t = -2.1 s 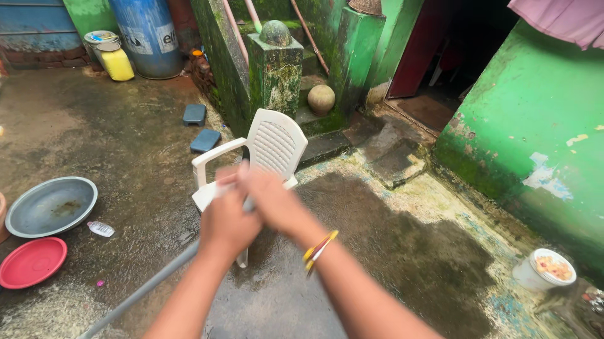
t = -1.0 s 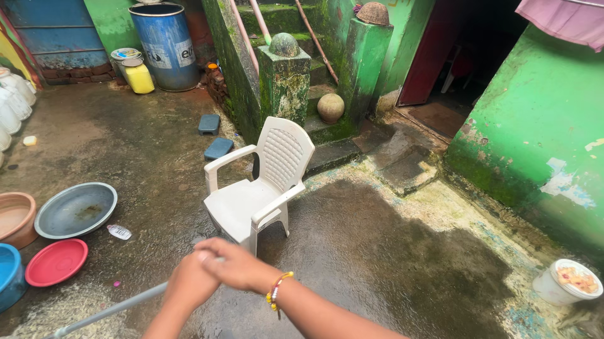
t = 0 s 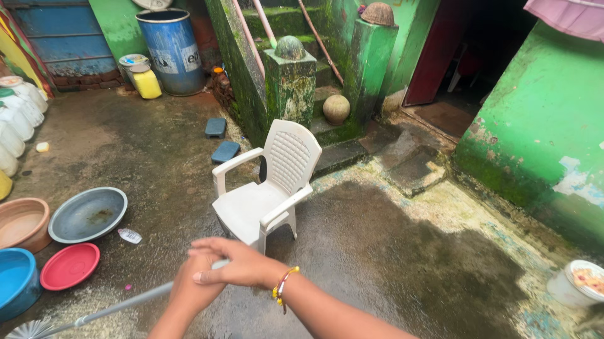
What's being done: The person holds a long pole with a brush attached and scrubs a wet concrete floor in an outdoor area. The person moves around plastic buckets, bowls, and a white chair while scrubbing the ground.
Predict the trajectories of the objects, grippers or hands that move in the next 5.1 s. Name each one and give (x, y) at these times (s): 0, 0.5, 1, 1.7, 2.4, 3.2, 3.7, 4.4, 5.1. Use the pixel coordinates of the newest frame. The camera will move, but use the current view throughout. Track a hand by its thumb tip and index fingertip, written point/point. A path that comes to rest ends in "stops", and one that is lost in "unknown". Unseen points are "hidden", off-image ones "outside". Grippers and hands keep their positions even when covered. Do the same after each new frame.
long grey pole brush: (125, 305) (177, 269) (133, 303) (156, 286) (186, 247) (155, 282) (155, 293) (179, 271) (143, 297)
left hand: (228, 267)/(229, 262) (289, 200)/(282, 184) (222, 264)/(218, 257) (248, 241)/(244, 235) (284, 163)/(276, 147) (257, 225)/(248, 210) (265, 237)/(253, 222) (286, 192)/(271, 197) (245, 247)/(241, 246)
right hand: (198, 277)/(193, 246) (250, 157)/(217, 128) (202, 277)/(193, 249) (215, 240)/(203, 223) (245, 133)/(218, 106) (217, 231)/(198, 200) (231, 221)/(221, 210) (252, 152)/(229, 126) (218, 243)/(212, 222)

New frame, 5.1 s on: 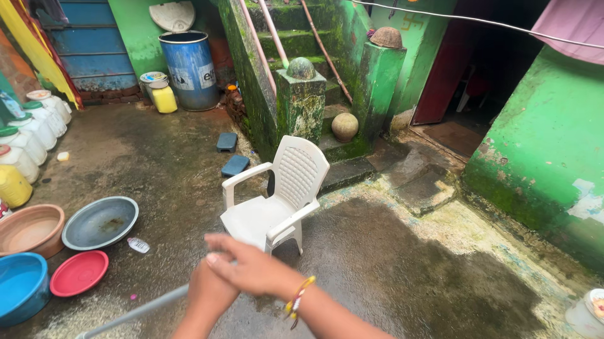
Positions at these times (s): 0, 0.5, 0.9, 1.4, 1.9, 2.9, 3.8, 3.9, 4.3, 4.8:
long grey pole brush: (135, 313) (173, 292) (142, 311) (194, 255) (139, 299) (133, 309) (135, 307) (135, 309) (184, 272) (123, 323)
left hand: (241, 265)/(238, 264) (288, 227)/(277, 227) (236, 271)/(235, 267) (303, 183)/(296, 178) (247, 271)/(242, 269) (240, 279)/(240, 274) (230, 274)/(232, 267) (230, 274)/(231, 271) (287, 199)/(285, 192) (233, 276)/(231, 275)
right hand: (213, 260)/(209, 239) (244, 204)/(232, 187) (211, 264)/(216, 248) (281, 135)/(262, 113) (222, 269)/(213, 255) (216, 270)/(216, 250) (211, 272)/(212, 250) (211, 272)/(212, 252) (254, 150)/(242, 133) (209, 271)/(210, 256)

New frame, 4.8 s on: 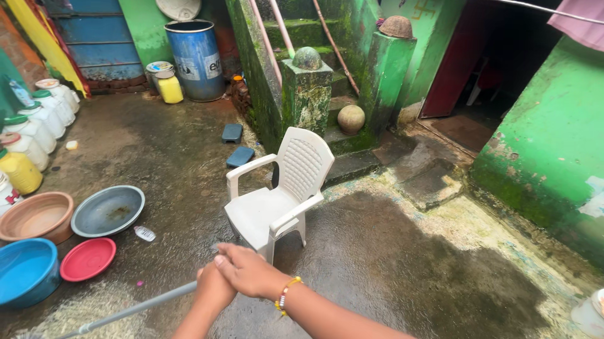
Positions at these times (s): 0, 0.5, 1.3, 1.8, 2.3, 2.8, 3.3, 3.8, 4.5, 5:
long grey pole brush: (134, 309) (188, 262) (161, 275) (143, 302) (96, 328) (65, 315) outside outside (2, 241) (58, 197)
left hand: (241, 265)/(240, 264) (299, 176)/(298, 166) (271, 204)/(265, 198) (264, 237)/(258, 221) (213, 276)/(192, 266) (185, 277)/(160, 264) (108, 227)/(94, 218) (103, 216)/(97, 213) (92, 224)/(91, 230) (141, 174)/(148, 154)
right hand: (218, 259)/(219, 245) (267, 140)/(271, 108) (246, 191)/(239, 175) (239, 237)/(236, 201) (194, 281)/(187, 247) (149, 281)/(143, 267) (78, 226)/(78, 227) (75, 185)/(63, 197) (69, 207)/(65, 228) (135, 146)/(136, 158)

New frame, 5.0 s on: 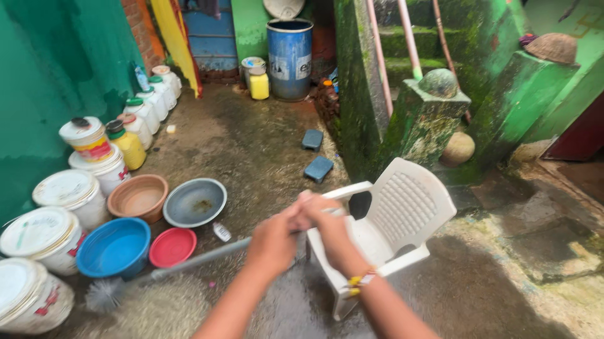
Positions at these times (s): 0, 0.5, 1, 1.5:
long grey pole brush: (210, 255) (186, 263) (205, 227) (205, 224)
left hand: (293, 227)/(304, 203) (262, 244)/(270, 227) (281, 205)/(292, 171) (268, 208)/(275, 187)
right hand: (305, 202)/(303, 218) (269, 218)/(262, 232) (295, 166)/(288, 186) (274, 183)/(270, 185)

